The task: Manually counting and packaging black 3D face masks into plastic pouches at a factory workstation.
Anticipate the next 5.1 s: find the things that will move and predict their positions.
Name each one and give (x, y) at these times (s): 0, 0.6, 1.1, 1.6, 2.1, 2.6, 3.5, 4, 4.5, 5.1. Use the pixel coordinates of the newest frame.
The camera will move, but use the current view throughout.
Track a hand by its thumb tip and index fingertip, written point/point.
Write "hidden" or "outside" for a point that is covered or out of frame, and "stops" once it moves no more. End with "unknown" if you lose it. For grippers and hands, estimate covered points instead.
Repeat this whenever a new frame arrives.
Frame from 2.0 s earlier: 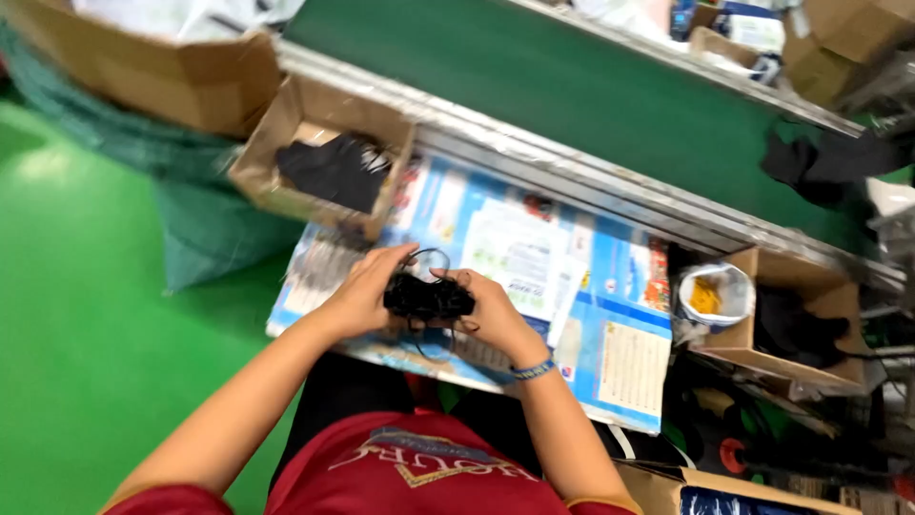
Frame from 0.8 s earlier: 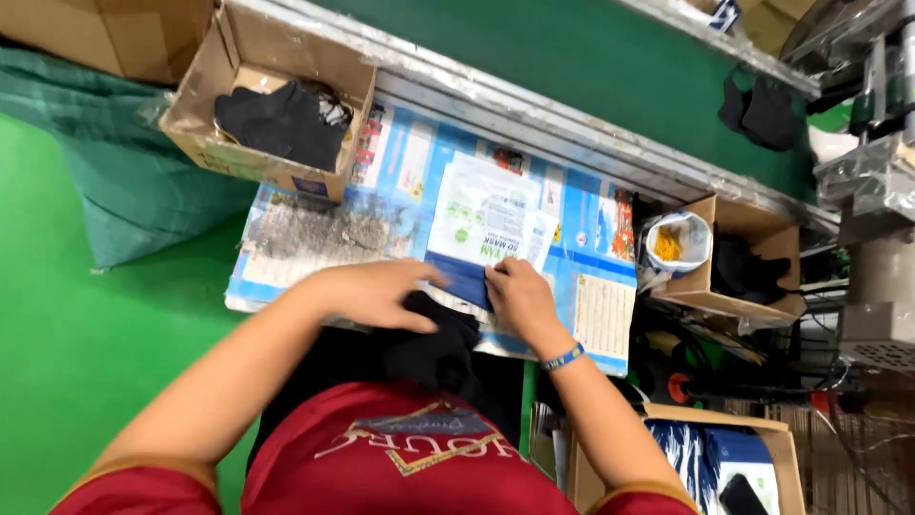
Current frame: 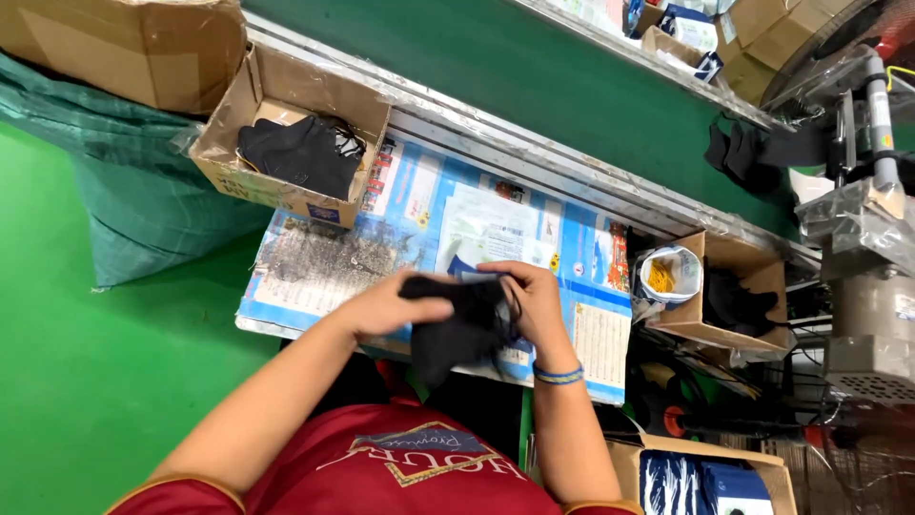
stack of black masks: (457, 326) (426, 313) (427, 311) hidden hidden hidden hidden hidden hidden hidden
white and blue mask pouch: (483, 246) (485, 252) (471, 271) (447, 322) (472, 367) (493, 357) (482, 364) (489, 368) (485, 382) (495, 365)
left hand: (444, 311)/(461, 294) (434, 298)/(432, 289) (442, 292)/(436, 283) (444, 336)/(466, 323) (446, 371)/(461, 355) (459, 357)/(450, 333) (473, 360)/(470, 350) (478, 369)/(477, 354) (469, 377)/(453, 360) (472, 357)/(452, 350)
right hand: (499, 279)/(485, 267) (460, 305)/(460, 265) (445, 314)/(453, 270) (404, 396)/(378, 368) (475, 359)/(468, 338) (528, 339)/(529, 325) (497, 359)/(496, 351) (495, 358)/(496, 355) (527, 364)/(518, 352) (557, 337)/(550, 331)

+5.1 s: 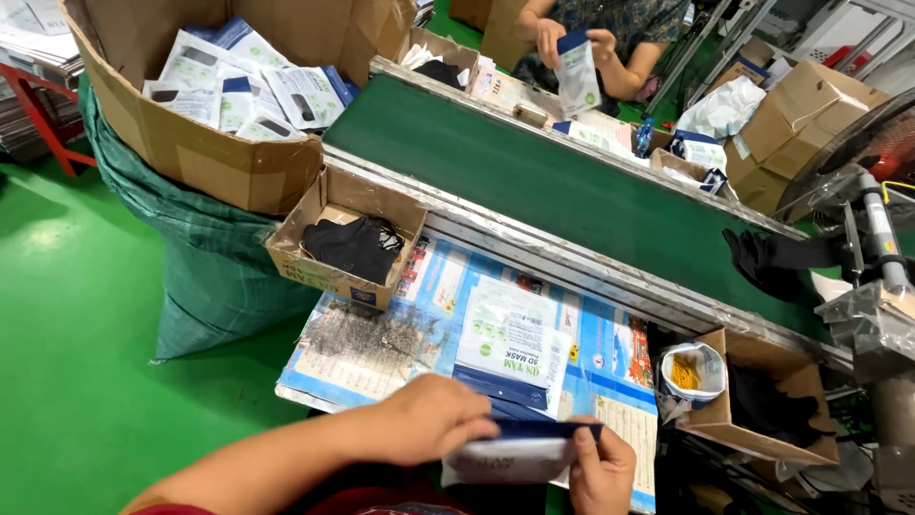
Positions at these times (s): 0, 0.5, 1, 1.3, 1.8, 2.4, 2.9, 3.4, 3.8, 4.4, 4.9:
white and blue mask pouch: (515, 452) (261, 54) stops
stack of black masks: (768, 266) (768, 266) (768, 266) (768, 266) (608, 193) (594, 193) (533, 305) (450, 356) (484, 387) (509, 456) (494, 395)
white and blue mask pouch: (509, 340) (509, 340) (518, 340) (518, 340) (528, 344) (528, 344) (528, 344) (528, 344) (528, 344) (529, 348) (533, 340)
left hand: (490, 436)/(472, 429) (435, 356)/(433, 325) (481, 396)/(472, 347) (469, 397)/(469, 358) (467, 402)/(466, 372) (554, 212)/(532, 181) (457, 345)/(462, 261) (440, 377)/(432, 326) (413, 438)/(438, 414) (493, 469)/(494, 448) (484, 401)/(504, 382)
right hand: (581, 432)/(573, 425) (577, 407)/(588, 393) (552, 400)/(565, 383) (595, 339)/(622, 314) (583, 224)/(600, 222) (562, 223)/(576, 218) (496, 355)/(494, 329) (431, 391)/(451, 362) (503, 422)/(502, 398) (531, 386)/(532, 381) (539, 356)/(524, 342)

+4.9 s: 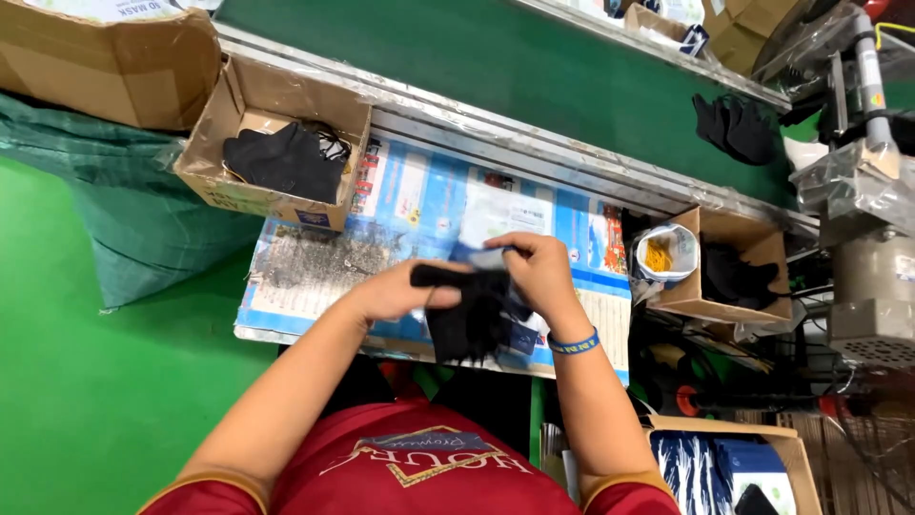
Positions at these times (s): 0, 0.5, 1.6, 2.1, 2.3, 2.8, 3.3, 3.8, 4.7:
stack of black masks: (465, 310) (414, 282) hidden hidden hidden hidden hidden hidden hidden
white and blue mask pouch: (503, 236) (494, 247) (480, 387) (484, 349) (498, 348) (479, 351) (471, 363) (475, 361) outside
left hand: (458, 306)/(477, 283) (435, 265)/(440, 254) (453, 389)/(462, 376) (459, 345)/(450, 331) (457, 350)/(448, 342) (451, 338)/(447, 331) (458, 348)/(460, 336) (461, 351)/(466, 338) (396, 255)/(397, 241)
right hand: (511, 253)/(494, 240) (441, 291)/(446, 248) (473, 365)/(471, 347) (506, 334)/(511, 332) (531, 332)/(531, 325) (502, 334)/(499, 332) (489, 350)/(486, 343) (483, 346)/(483, 344) (562, 312)/(587, 286)

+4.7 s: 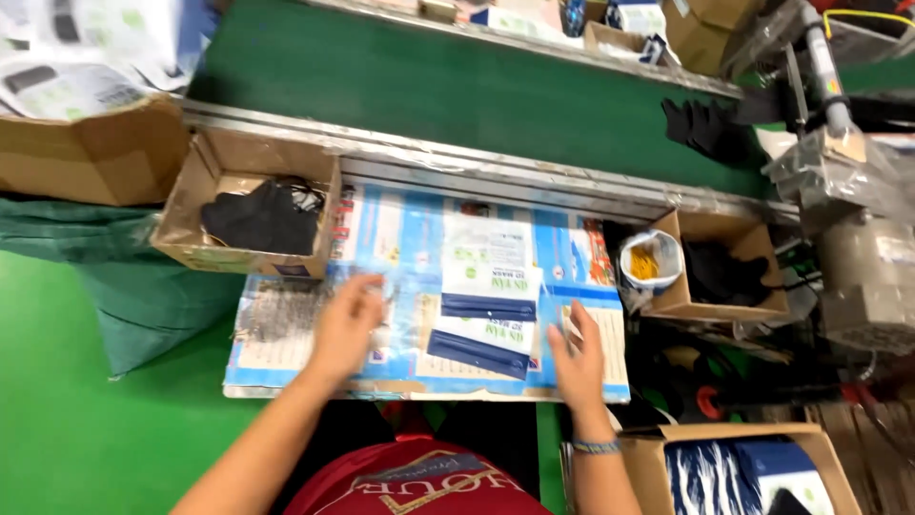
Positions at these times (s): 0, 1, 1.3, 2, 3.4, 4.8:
stack of black masks: (711, 132) (711, 132) (711, 132) (711, 132) (464, 218) (360, 361)
white and blue mask pouch: (489, 267) (481, 297) (464, 279) (466, 285) (466, 285) (464, 269)
white and blue mask pouch: (483, 333) (480, 362) (452, 345) (456, 329) stops
left hand: (379, 294)/(379, 281) (463, 348)/(475, 320) (419, 319)/(415, 281) (364, 332)/(357, 298) (436, 259)/(427, 176) (374, 356)/(367, 327)
right hand: (552, 330)/(574, 302) (495, 362)/(522, 329) (499, 332)/(517, 312) (587, 181)/(620, 155) (475, 250)/(465, 234) (466, 325)/(465, 315)

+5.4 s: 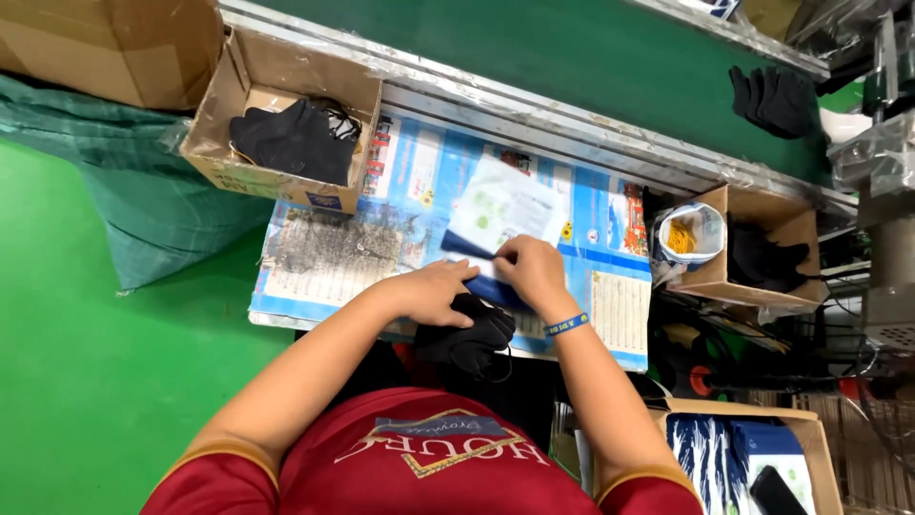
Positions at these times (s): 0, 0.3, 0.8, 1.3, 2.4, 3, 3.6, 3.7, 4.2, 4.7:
stack of black masks: (469, 335) (479, 338) (474, 344) (473, 285) (436, 243) (439, 345) hidden hidden hidden hidden
white and blue mask pouch: (499, 219) (497, 223) (496, 217) (520, 206) (515, 225) (482, 358) (482, 342) (489, 343) (503, 342) (499, 346)
left hand: (465, 327)/(470, 306) (471, 331)/(471, 304) (473, 335)/(475, 308) (457, 290)/(466, 265) (446, 250)/(452, 243) (472, 387)/(479, 380) (478, 337)/(479, 326) (485, 341)/(482, 322) (482, 340)/(467, 332) (482, 350)/(454, 347)
right hand: (500, 262)/(504, 258) (486, 275)/(494, 257) (499, 260)/(500, 248) (509, 226)/(494, 219) (467, 275)/(474, 226) (467, 393)/(471, 314) (501, 317)/(499, 315) (514, 320)/(514, 317) (538, 320)/(536, 316) (514, 333)/(511, 330)

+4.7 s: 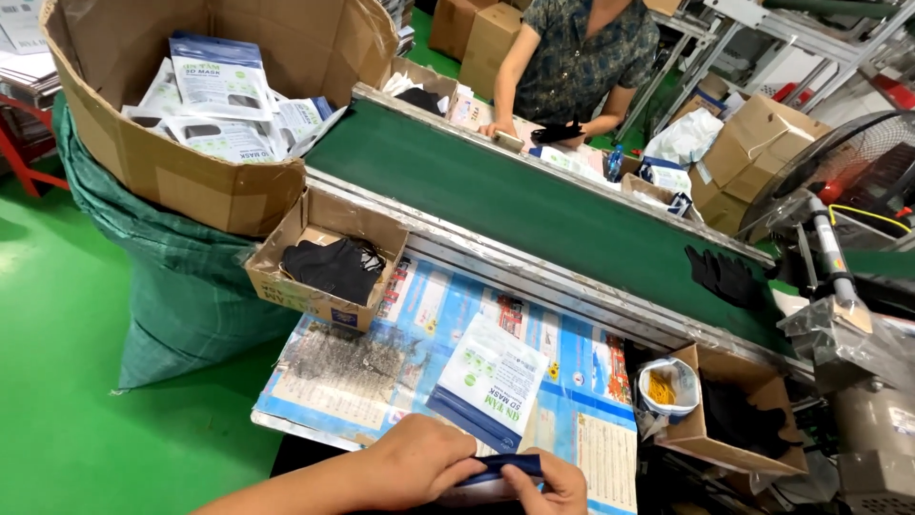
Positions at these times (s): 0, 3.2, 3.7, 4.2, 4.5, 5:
bundle of empty pouches: hidden outside outside (513, 393) (515, 395) (471, 441)
right hand: (509, 472)/(506, 468) outside outside (542, 446)/(544, 412) (538, 436)/(537, 412) (507, 464)/(502, 433)

